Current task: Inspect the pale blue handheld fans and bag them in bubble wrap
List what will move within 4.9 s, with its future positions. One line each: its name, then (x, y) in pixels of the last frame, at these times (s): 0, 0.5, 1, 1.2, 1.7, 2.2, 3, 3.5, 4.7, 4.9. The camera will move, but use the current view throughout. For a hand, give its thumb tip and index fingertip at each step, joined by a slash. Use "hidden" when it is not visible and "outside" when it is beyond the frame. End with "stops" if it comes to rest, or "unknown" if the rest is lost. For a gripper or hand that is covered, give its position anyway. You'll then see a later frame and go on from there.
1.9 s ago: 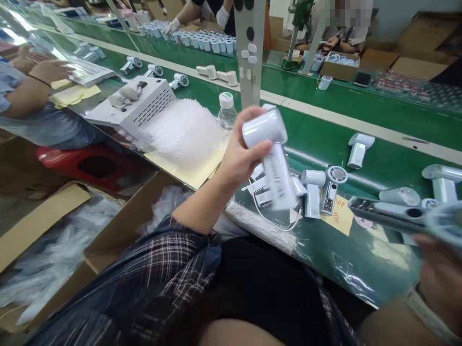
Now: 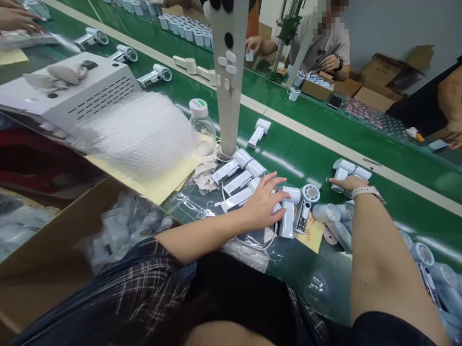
pale blue handheld fan: (342, 171) (274, 202) (270, 203) (272, 204) (255, 198) (236, 186) (237, 192) (234, 192) (273, 242) (280, 251)
pale blue handheld fan: (361, 176) (300, 201) (286, 191) (287, 196) (275, 189) (259, 180) (260, 187) (254, 177) (287, 221) (295, 231)
white charging cable: (261, 247) (261, 247) (261, 247) (261, 247) (261, 247) (261, 247) (248, 235) (245, 231) (254, 270) (252, 266)
left hand: (230, 213)/(236, 204) (219, 193)/(234, 196) (214, 181)/(223, 192) (216, 176)/(220, 192) (210, 188)/(228, 194) (195, 166)/(229, 181) (189, 163)/(217, 195) (191, 187)/(214, 200) unknown
right hand: (282, 176)/(292, 179) (217, 227)/(228, 200) (298, 211)/(297, 211) (300, 210)/(307, 203) (276, 219)/(294, 209) (227, 235)/(237, 231) (210, 238)/(211, 238) (211, 232)/(208, 245) (230, 254)/(227, 256) (241, 252)/(248, 235)

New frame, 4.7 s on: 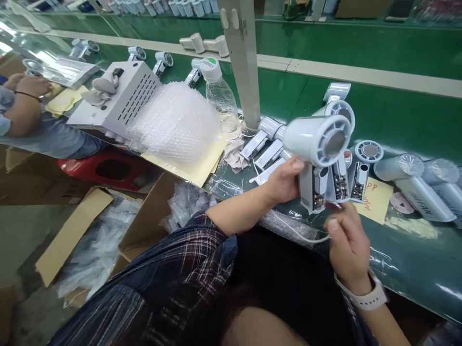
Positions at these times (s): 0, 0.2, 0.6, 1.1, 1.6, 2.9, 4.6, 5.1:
pale blue handheld fan: (354, 198) (370, 215) (347, 168) (349, 168) (339, 162) (345, 162) (388, 205) (361, 197)
pale blue handheld fan: (391, 169) (406, 181) (436, 207) (400, 189) (393, 196) (402, 203) hidden (435, 220)
white charging cable: (318, 239) (315, 234) (311, 226) (311, 226) (311, 226) (311, 226) hidden hidden
right hand: (283, 221)/(277, 224) (299, 219)/(306, 199) (325, 221)/(331, 206) (312, 212)/(312, 201) (313, 212)/(310, 202) (319, 213)/(316, 199) unknown

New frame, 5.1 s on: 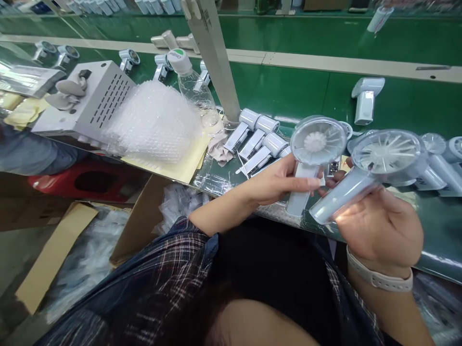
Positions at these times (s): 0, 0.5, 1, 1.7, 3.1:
pale blue handheld fan: (312, 159) (298, 156) (296, 149) (296, 192) (298, 150)
pale blue handheld fan: (372, 171) (349, 172) (350, 168) (364, 183) (343, 184)
left hand: (278, 190)/(275, 174) (248, 160)/(266, 169) (240, 162)/(253, 152) (254, 225)/(248, 194) (267, 164)/(261, 157)
right hand: (328, 183)/(302, 170) (302, 196)/(308, 162) (311, 185)/(302, 171) (336, 193)/(317, 183) (289, 195)/(282, 192)

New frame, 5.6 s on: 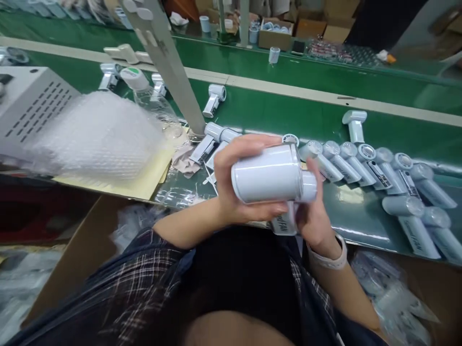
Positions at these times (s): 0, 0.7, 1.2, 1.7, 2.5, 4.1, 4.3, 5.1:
pale blue handheld fan: (354, 125) (354, 125) (283, 128) (230, 131) (194, 125) (184, 128) (198, 136) (251, 165)
pale blue handheld fan: (244, 169) (244, 169) (249, 158) (237, 138) (219, 135) (215, 144) (259, 177) (239, 159)
white charging cable: hidden hidden (247, 189) (247, 189) (221, 183) (209, 194) stops
left hand: (239, 222)/(217, 152) (204, 177)/(192, 171) (199, 182)/(191, 171) (173, 146)/(208, 148) (127, 158)/(183, 164) (133, 176)/(179, 169) (174, 211)/(191, 184) (198, 208)/(197, 178)

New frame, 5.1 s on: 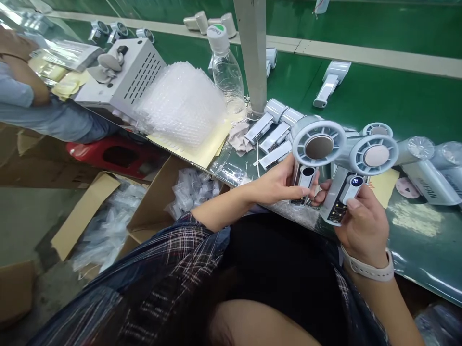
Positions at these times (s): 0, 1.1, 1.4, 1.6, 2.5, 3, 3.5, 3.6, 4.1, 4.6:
pale blue handheld fan: (361, 171) (342, 173) (346, 171) (349, 171) (338, 201) (336, 204) (357, 173) (354, 179) (372, 178) (382, 181)
pale blue handheld fan: (313, 157) (300, 151) (302, 152) (302, 159) (305, 182) (313, 188) (315, 163) (319, 162) (332, 161) (325, 158)
left hand: (266, 208)/(262, 171) (257, 186)/(253, 165) (258, 184)/(254, 164) unknown
right hand: (293, 199)/(284, 187) (286, 193)/(285, 188) (290, 192)/(286, 183) (288, 192)/(285, 183) (303, 207)/(330, 155) (307, 180)/(288, 178) (288, 195)/(286, 187) (311, 197)/(287, 183) (323, 184)/(294, 179) (351, 190)/(317, 180)

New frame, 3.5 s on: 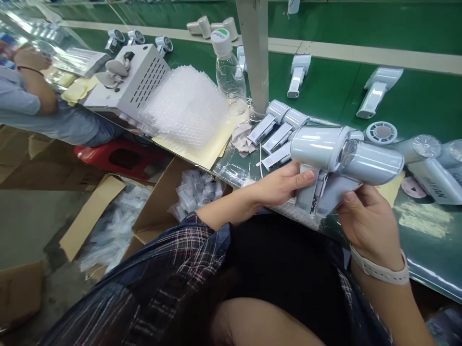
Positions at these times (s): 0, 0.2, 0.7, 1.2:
pale blue handheld fan: (361, 171) (358, 177) (376, 175) (387, 179)
pale blue handheld fan: (318, 161) (322, 161) (335, 159) (328, 157)
left hand: (266, 173)/(278, 168) (272, 183)/(280, 164) (280, 197)/(290, 162) (275, 164)/(281, 159)
right hand: (291, 194)/(289, 186) (314, 195)/(290, 182) (326, 183)/(297, 177) (355, 188)/(320, 179)

